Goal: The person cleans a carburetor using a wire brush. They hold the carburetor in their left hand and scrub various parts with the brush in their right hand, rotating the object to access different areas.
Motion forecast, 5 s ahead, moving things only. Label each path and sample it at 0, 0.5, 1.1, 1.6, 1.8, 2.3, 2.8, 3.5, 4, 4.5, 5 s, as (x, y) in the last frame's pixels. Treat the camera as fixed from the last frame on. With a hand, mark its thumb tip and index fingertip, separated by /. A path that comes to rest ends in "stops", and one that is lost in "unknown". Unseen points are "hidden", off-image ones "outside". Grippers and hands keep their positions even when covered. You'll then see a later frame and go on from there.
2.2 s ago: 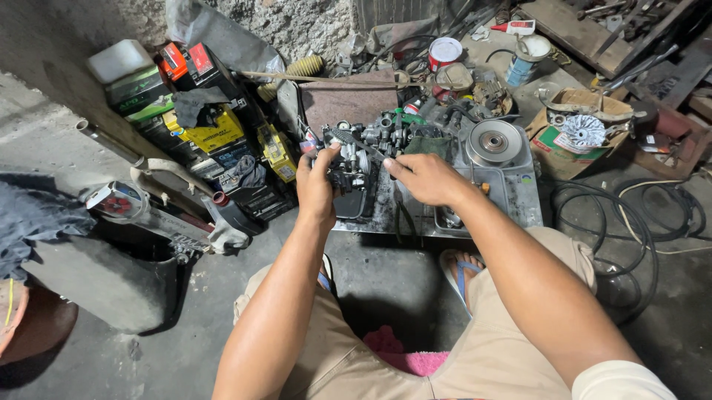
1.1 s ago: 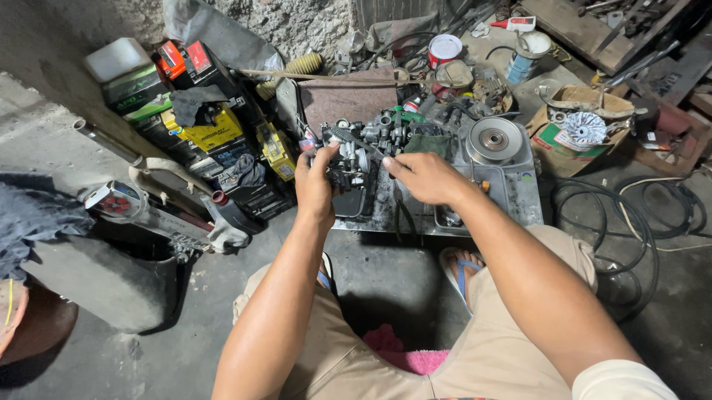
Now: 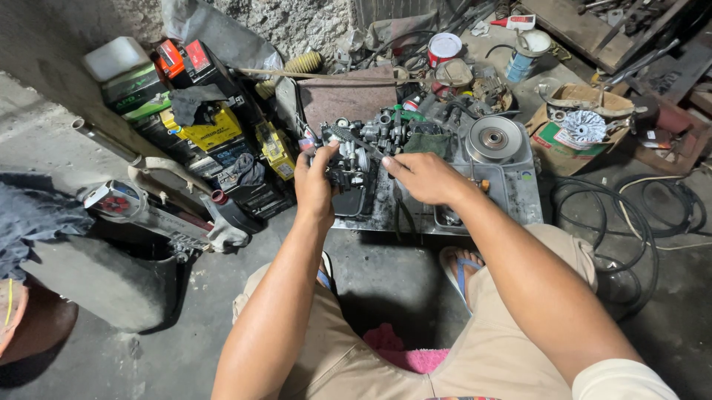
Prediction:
silver metal carburetor: (346, 157) (347, 156) (341, 152) (328, 148) (332, 149) (334, 147) (323, 140) (333, 143) (336, 133) (331, 132) (364, 135)
green-handled wire brush: (373, 150) (372, 150) (375, 150) (370, 140) (374, 144) (381, 142) (387, 136) (386, 134) (401, 125) (398, 126) (389, 89)
left hand: (337, 142)/(325, 145) (339, 141)/(325, 146) (330, 137)/(321, 142) (310, 134)/(308, 140) (321, 134)/(314, 135) (327, 137)/(311, 133) (310, 130)/(303, 126) (360, 157)/(306, 115) (364, 157)/(299, 101) (360, 160)/(296, 102) (376, 176)/(346, 104)
right hand: (389, 162)/(394, 179) (388, 165)/(389, 177) (389, 169)/(402, 187) (391, 152)/(395, 177) (389, 151)/(391, 168) (395, 143)/(393, 166) (401, 143)/(403, 156) (402, 141)/(406, 154) (418, 133)/(422, 148) (419, 131)/(424, 143) (369, 139)/(389, 123)

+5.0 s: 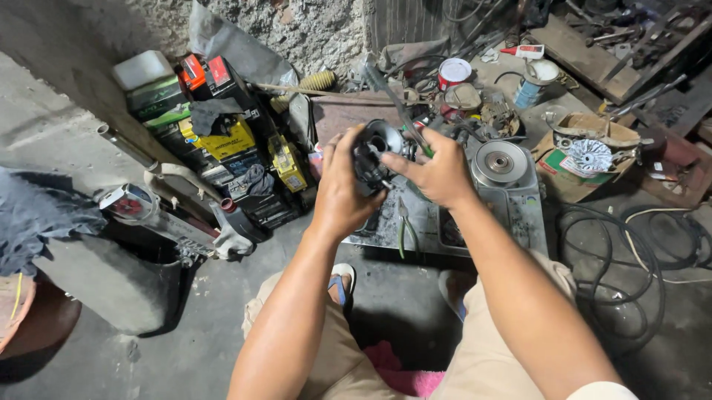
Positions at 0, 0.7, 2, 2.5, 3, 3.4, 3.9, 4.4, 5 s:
silver metal carburetor: (376, 153) (381, 152) (358, 148) (360, 149) (365, 149) (362, 149) (352, 149) (348, 151) (354, 159)
green-handled wire brush: (402, 111) (388, 114) (402, 138) (402, 148) (400, 146) (408, 149) (415, 143) (401, 159) (404, 146)
left hand: (386, 193)/(361, 124) (384, 160)/(364, 147) (335, 142)/(339, 140) (343, 144)/(339, 140) (345, 148)/(341, 140) (345, 147)/(341, 141) (333, 146)/(331, 142) (330, 146)/(331, 146) (336, 155)/(329, 150)
right hand: (381, 157)/(400, 143) (385, 163)/(406, 143) (421, 148)/(433, 162) (419, 153)/(432, 167) (419, 152)/(430, 165) (422, 155)/(437, 163) (435, 151)/(447, 165) (424, 167)/(436, 175) (421, 156)/(435, 161)

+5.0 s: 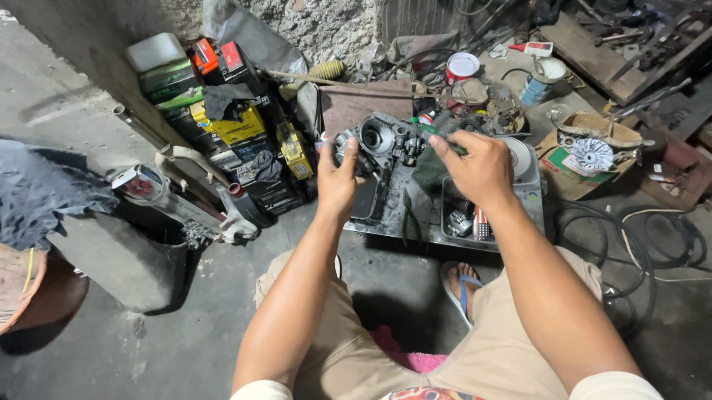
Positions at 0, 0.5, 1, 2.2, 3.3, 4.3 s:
silver metal carburetor: (367, 144) (349, 142) (360, 148) (349, 144) (353, 145) (362, 148)
green-handled wire brush: (419, 132) (416, 153) (407, 156) (411, 156) (422, 143) (412, 147)
left hand: (350, 139)/(343, 135) (332, 137)/(330, 137) (348, 141)/(339, 138) (334, 137)/(328, 138) (337, 137)/(331, 138) (350, 141)/(336, 137)
right hand: (436, 143)/(449, 149) (435, 159)/(448, 166) (424, 164)/(438, 167) (430, 161)/(445, 166) (438, 150)/(451, 160) (433, 157)/(438, 162)

